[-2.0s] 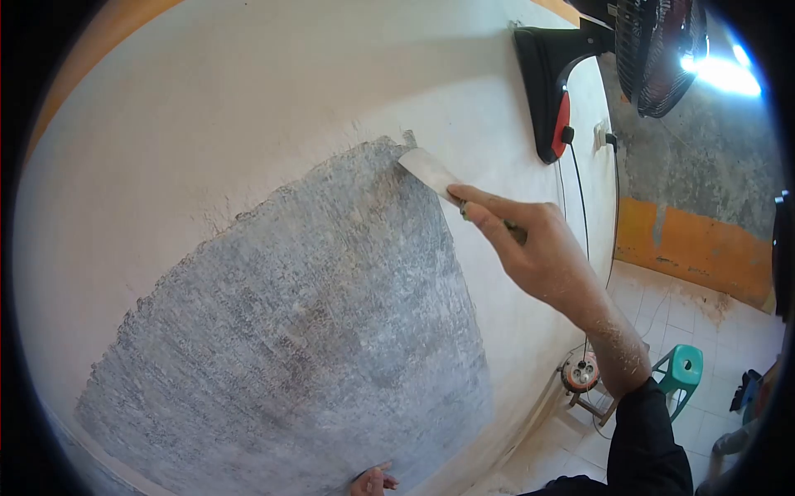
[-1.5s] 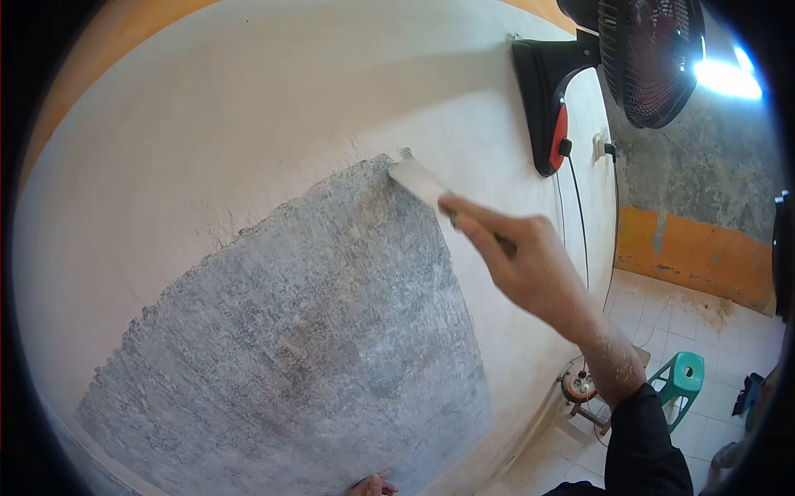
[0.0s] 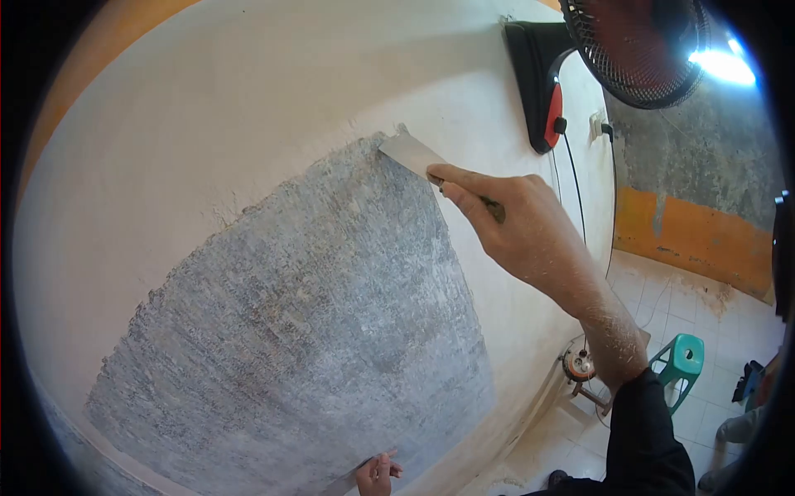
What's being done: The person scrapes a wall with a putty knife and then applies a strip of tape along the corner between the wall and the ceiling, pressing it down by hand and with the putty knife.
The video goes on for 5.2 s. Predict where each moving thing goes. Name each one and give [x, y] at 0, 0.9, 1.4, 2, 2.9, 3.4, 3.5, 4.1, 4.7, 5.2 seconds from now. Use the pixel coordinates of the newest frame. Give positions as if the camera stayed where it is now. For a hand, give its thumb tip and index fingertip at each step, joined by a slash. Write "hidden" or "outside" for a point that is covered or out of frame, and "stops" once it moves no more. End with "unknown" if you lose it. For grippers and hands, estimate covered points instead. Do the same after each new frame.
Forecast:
putty knife with yellow-green handle: [436, 175] [434, 191] [420, 174] [423, 180] [450, 225] [407, 131] [419, 161] [397, 202] [314, 233] [291, 278]
left hand: [384, 457]/[395, 466] [385, 458]/[394, 459] [385, 459]/[395, 465] [430, 428]/[440, 437] [425, 428]/[435, 431] [427, 422]/[436, 427] [426, 422]/[436, 426] [434, 427]/[444, 430] [433, 480]/[440, 477] [391, 482]/[403, 477]
right hand: [467, 191]/[453, 185] [461, 207]/[449, 197] [449, 195]/[436, 183] [444, 196]/[434, 179] [465, 247]/[455, 222] [423, 153]/[411, 137] [441, 183]/[428, 164] [416, 238]/[398, 205] [337, 271]/[308, 232] [309, 314]/[293, 276]

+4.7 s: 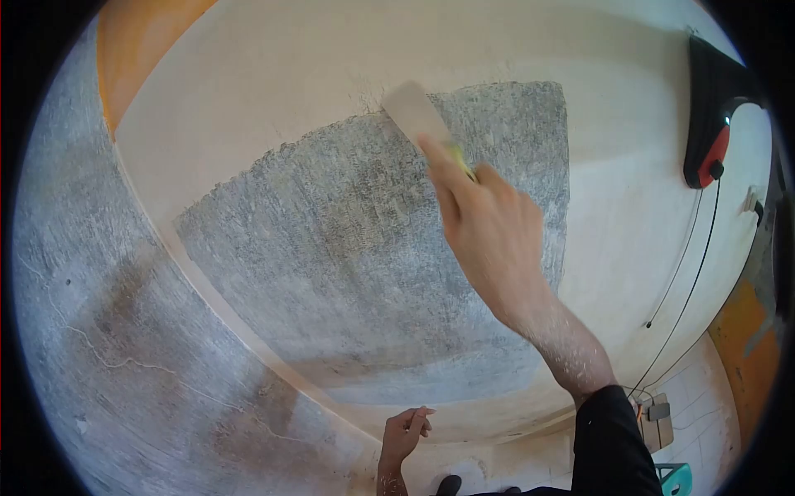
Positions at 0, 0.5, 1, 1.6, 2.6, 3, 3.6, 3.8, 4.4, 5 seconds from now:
putty knife with yellow-green handle: [440, 145] [403, 172] [374, 187] [340, 238] [399, 169] [423, 195] [435, 176] [438, 172] [490, 164] [493, 173]
left hand: [424, 411]/[432, 413] [393, 389]/[405, 391] [369, 413]/[381, 417] [370, 308]/[330, 259] [416, 199]/[388, 166] [435, 227]/[410, 195] [448, 201]/[426, 169] [451, 202]/[426, 174] [503, 192]/[478, 156] [504, 204]/[481, 173]
right hand: [446, 184]/[434, 143] [405, 207]/[406, 172] [371, 217]/[375, 186] [326, 261]/[335, 223] [498, 335]/[519, 300] unknown

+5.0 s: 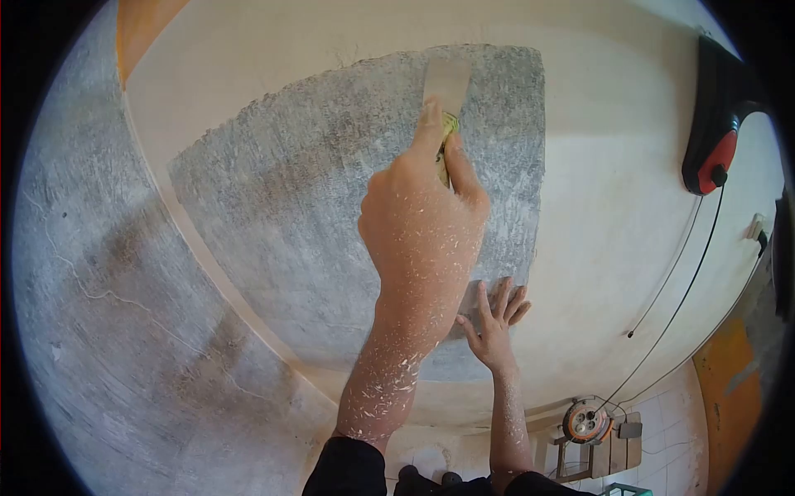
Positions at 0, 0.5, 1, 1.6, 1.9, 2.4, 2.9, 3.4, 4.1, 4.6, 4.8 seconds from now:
putty knife with yellow-green handle: [442, 120] [298, 137] [274, 146] [256, 157] [257, 148] [225, 176] [187, 191] [251, 318] [256, 327] [254, 328] [260, 332]
left hand: [449, 150]/[433, 121] [302, 156]/[288, 140] [278, 155]/[268, 141] [255, 169]/[251, 155] [261, 154]/[255, 146] [228, 189]/[226, 177] [188, 205]/[187, 192] [256, 327]/[249, 316] [258, 335]/[255, 326] [256, 337]/[251, 327] [263, 342]/[256, 329]

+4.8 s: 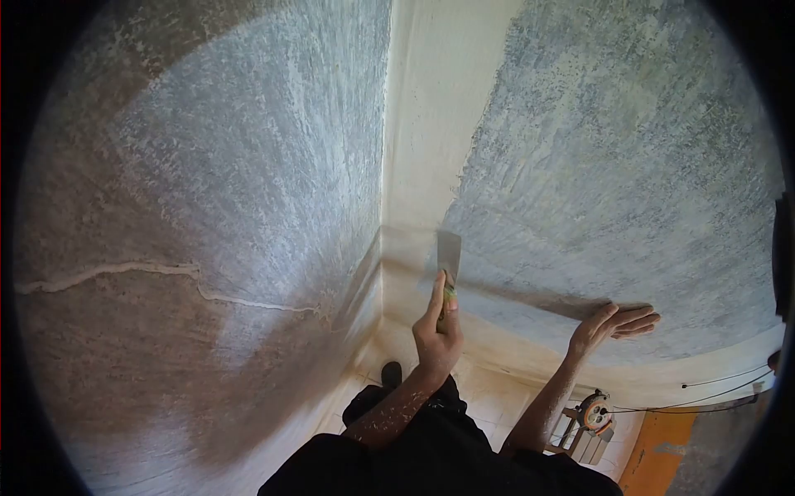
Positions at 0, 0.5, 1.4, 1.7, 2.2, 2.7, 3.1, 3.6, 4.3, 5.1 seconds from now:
putty knife with yellow-green handle: [448, 279] [441, 281] [431, 310] [431, 309] [422, 306] [416, 304] [421, 305] [415, 305] [421, 307] [410, 302]
left hand: [451, 300]/[440, 272] [446, 298]/[431, 273] [435, 325]/[432, 314] [431, 320]/[427, 309] [428, 319]/[425, 306] [420, 317]/[420, 304] [424, 320]/[424, 309] [419, 317]/[419, 305] stops

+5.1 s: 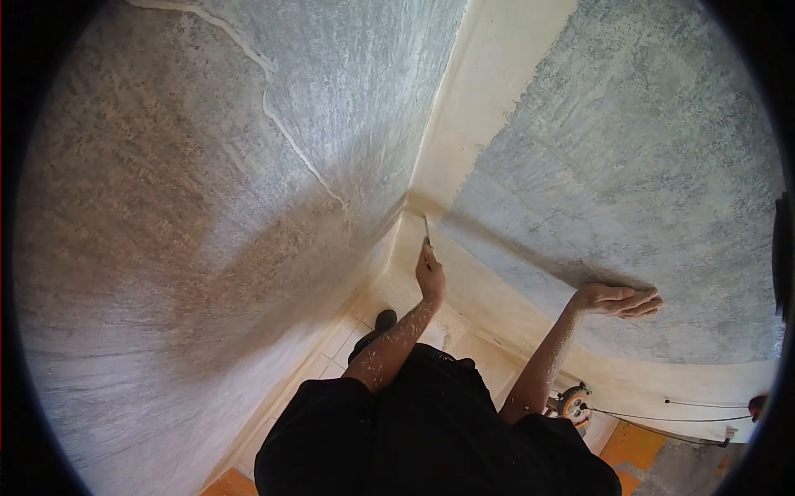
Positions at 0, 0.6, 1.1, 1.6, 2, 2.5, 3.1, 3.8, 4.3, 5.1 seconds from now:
right hand: [632, 292]/[656, 286] [499, 253]/[550, 272] stops

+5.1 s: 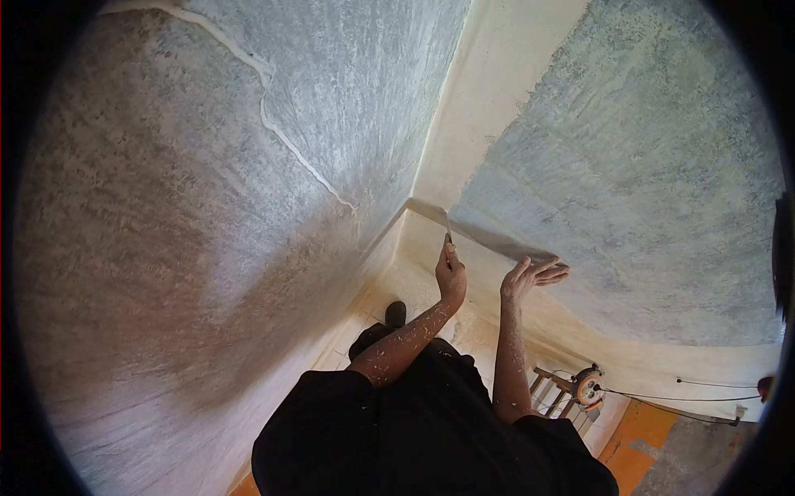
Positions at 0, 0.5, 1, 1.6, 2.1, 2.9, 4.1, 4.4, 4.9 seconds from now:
putty knife with yellow-green handle: [448, 237] [444, 236] [454, 242] [457, 241] [448, 237] [437, 232] [419, 223] [432, 232] [435, 236]
left hand: [451, 247]/[451, 237] [447, 246]/[446, 238] [448, 247]/[446, 237] [456, 252]/[454, 241] [449, 247]/[449, 240] [439, 243]/[439, 235] [424, 231]/[428, 230] [434, 243]/[434, 232] [436, 243]/[433, 234]

